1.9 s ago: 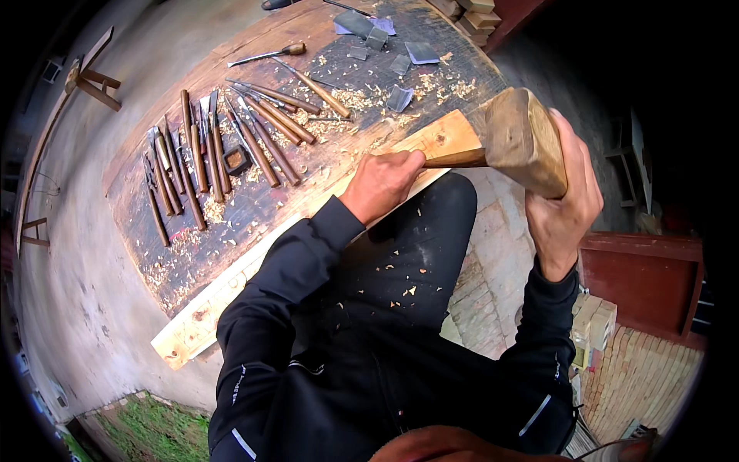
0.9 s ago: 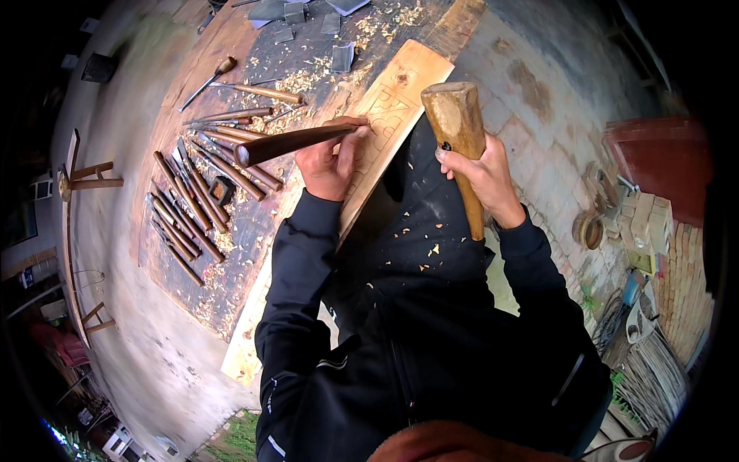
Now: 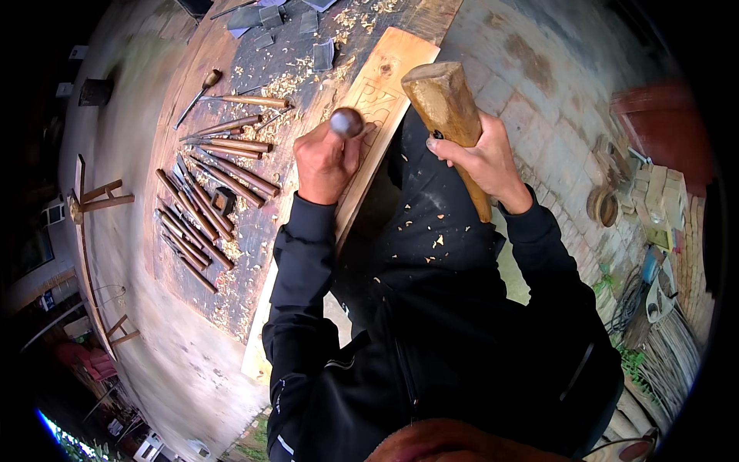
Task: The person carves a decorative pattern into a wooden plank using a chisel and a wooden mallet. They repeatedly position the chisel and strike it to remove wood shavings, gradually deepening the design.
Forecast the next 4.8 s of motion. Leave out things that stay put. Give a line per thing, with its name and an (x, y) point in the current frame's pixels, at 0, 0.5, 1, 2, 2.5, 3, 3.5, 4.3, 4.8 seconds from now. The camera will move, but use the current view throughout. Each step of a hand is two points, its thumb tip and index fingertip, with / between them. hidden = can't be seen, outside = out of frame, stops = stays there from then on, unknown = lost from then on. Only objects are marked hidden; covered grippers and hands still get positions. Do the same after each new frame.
wooden mallet: (449, 121) (479, 110) (559, 160) (699, 229) (545, 129) (631, 201) (605, 197) hidden (470, 80)
chisel with dark wooden handle: (349, 125) (401, 109) (432, 141) (409, 146) (422, 155) (441, 168) (434, 163) (379, 107) (244, 237)
left hand: (359, 128)/(358, 124) (373, 131)/(365, 131) (488, 132)/(434, 150) (463, 126)/(411, 159) (475, 140)/(425, 161) (506, 184)/(451, 186) (494, 164)/(440, 176) (400, 67)/(389, 112) (262, 200)/(295, 201)
right hand: (433, 140)/(441, 120) (490, 81)/(505, 15) (540, 82)/(570, 69) unknown

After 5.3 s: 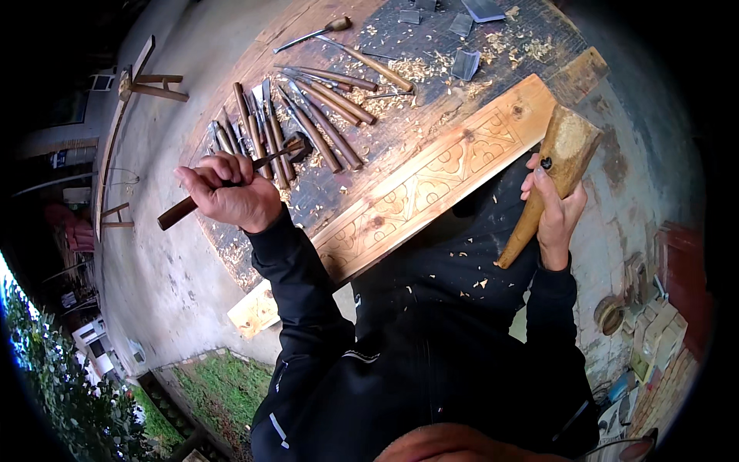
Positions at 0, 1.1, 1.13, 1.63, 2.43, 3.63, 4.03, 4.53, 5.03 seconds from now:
wooden mallet: (554, 171) (548, 170) (549, 170) (548, 169) (547, 168) hidden (610, 161) (540, 173) (538, 173)
chisel with dark wooden handle: (225, 185) (284, 152) (304, 150) (395, 101) (439, 79) (520, 118) (379, 145) (387, 135) (390, 135)
left hand: (171, 175)/(215, 183) (243, 118)/(286, 155) (259, 111)/(302, 152) (393, 60)/(408, 117) (467, 55)/(456, 105) (531, 110)/(524, 126) (406, 102)/(427, 151) (392, 96)/(412, 148) (392, 97)/(413, 149)

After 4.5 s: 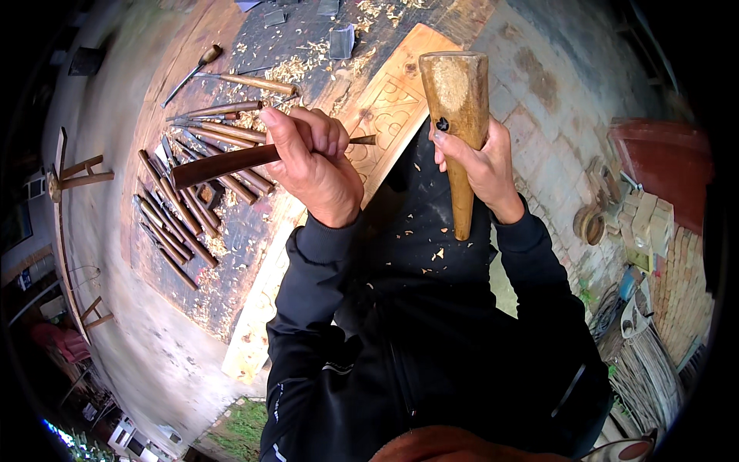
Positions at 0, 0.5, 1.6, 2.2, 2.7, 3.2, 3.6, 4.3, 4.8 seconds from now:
wooden mallet: (458, 125) (457, 125) (544, 74) (593, 51) (665, 139) (521, 119) (518, 110) (524, 104) (526, 102)
chisel with dark wooden handle: (273, 154) (276, 151) (423, 121) (421, 138) (416, 138) (488, 198) (481, 181) (477, 175) (473, 179)
left hand: (261, 112)/(305, 155) (263, 113)/(308, 155) (443, 85)/(416, 126) (454, 93)/(426, 146) (439, 83)/(419, 136) (547, 209)/(502, 200) (537, 191)/(493, 182) (533, 183)/(489, 180) (530, 177)/(483, 183)
right hand: (437, 134)/(441, 125) (438, 136)/(442, 124) (531, 76)/outside unknown

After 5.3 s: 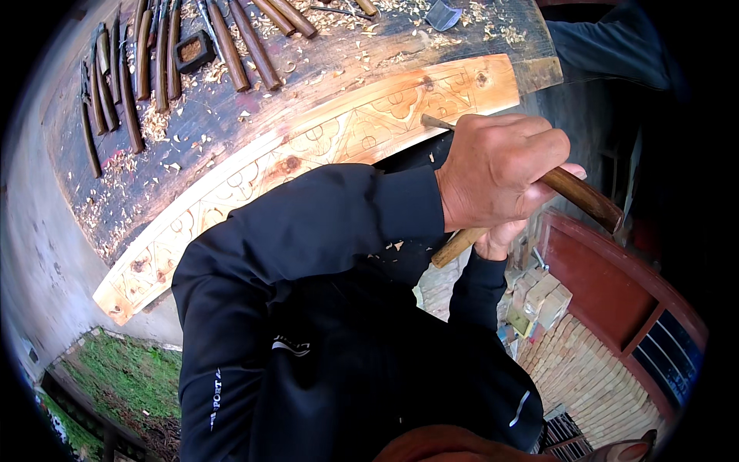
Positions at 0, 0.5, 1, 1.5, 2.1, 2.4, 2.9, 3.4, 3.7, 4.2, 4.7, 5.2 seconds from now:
wooden mallet: (462, 243) (570, 209) (604, 286) (603, 297) (574, 308) (600, 321) (588, 311) (580, 312) (589, 368) (556, 302) (557, 157) (537, 123)
chisel with dark wooden handle: (529, 166) (511, 185) (509, 183) (505, 195) (497, 197) (487, 222) (480, 224) (484, 219) (489, 215) (484, 210) (422, 249) (344, 156)
left hand: (568, 173)/(534, 165) (559, 199)/(519, 186) (555, 197)/(516, 187) (547, 206)/(511, 200) (543, 204)/(508, 204) (522, 249)/(494, 238) (519, 245)/(489, 227) (526, 237)/(494, 220) (532, 233)/(497, 214) (533, 217)/(495, 210) (461, 270)/(440, 267) (379, 169)/(374, 114)
right hand: (517, 190)/(503, 166) (556, 206)/(564, 180) (612, 262)/(655, 279) (615, 272)/(643, 273) (599, 287)/(643, 296) (588, 262)/(601, 257) (567, 248)/(609, 252) (558, 247)/(606, 250) (591, 313)/(625, 340) (573, 260)/(611, 265) (560, 147)/(554, 118) (533, 114)/(520, 88)

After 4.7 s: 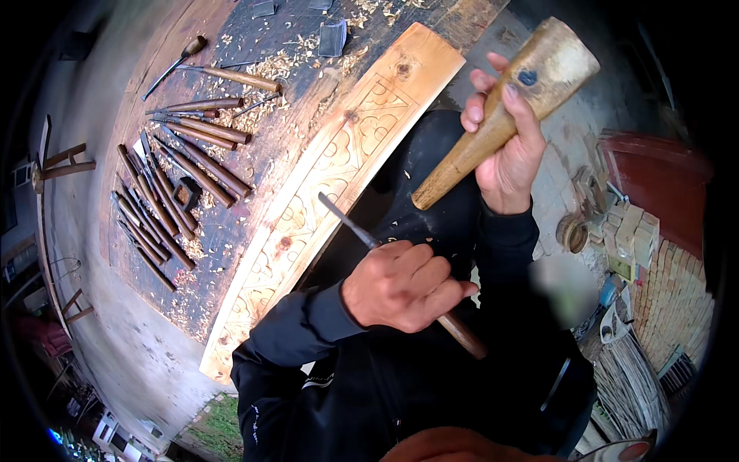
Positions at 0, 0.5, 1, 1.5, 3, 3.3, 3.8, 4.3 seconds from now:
wooden mallet: (517, 102) (480, 75) (471, 73) (461, 72) (477, 69) (469, 64) (472, 58) (466, 46)
chisel with dark wooden handle: (404, 277) (317, 222) (307, 223) (187, 241) (425, 214) (459, 192) (452, 170) (438, 127)
left hand: (461, 280)/(424, 290) (362, 211)/(322, 175) (349, 211)/(297, 163) (201, 226)/(196, 209) (424, 210)/(426, 173) (479, 206)/(493, 185) (464, 172)/(485, 145) (452, 126)/(447, 95)
right hand: (509, 90)/(490, 58) (464, 71)/(442, 50) (448, 72)/(430, 52) (441, 66)/(425, 50) (452, 62)/(432, 47) (454, 60)/(435, 48) (455, 56)/(436, 46) (455, 59)/(439, 43)

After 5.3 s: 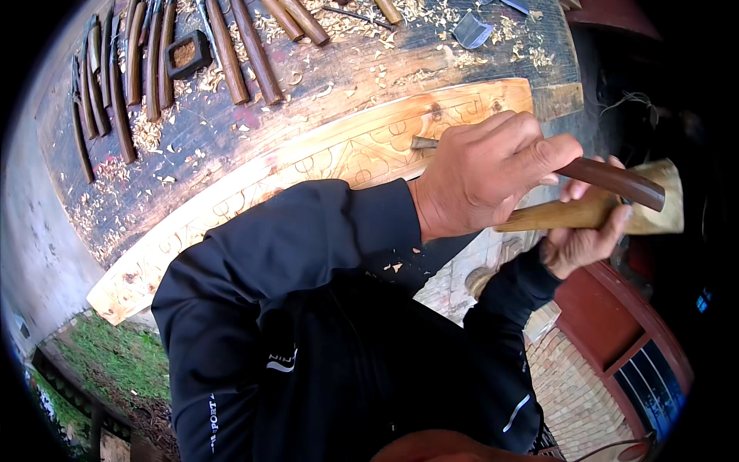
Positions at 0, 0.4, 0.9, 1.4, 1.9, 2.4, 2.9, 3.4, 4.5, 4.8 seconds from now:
wooden mallet: (612, 208) (684, 205) (705, 243) (700, 236) (694, 258) (677, 296) (677, 378) (661, 296) (658, 287) (654, 281)
chisel with dark wooden handle: (543, 162) (544, 159) (540, 151) (541, 151) (542, 156) (534, 212) (526, 206) (509, 244) (517, 245) (515, 238)
left hand: (543, 180)/(576, 151) (545, 181)/(559, 141) (591, 170)/(558, 152) (572, 162)/(560, 150) (569, 163)/(556, 156) (572, 225)/(534, 220) (572, 211)/(530, 212) (550, 253)/(514, 247) (560, 269)/(531, 259) (557, 252)/(525, 248)
right hand: (611, 187)/(606, 153) (643, 198)/(682, 199) unknown

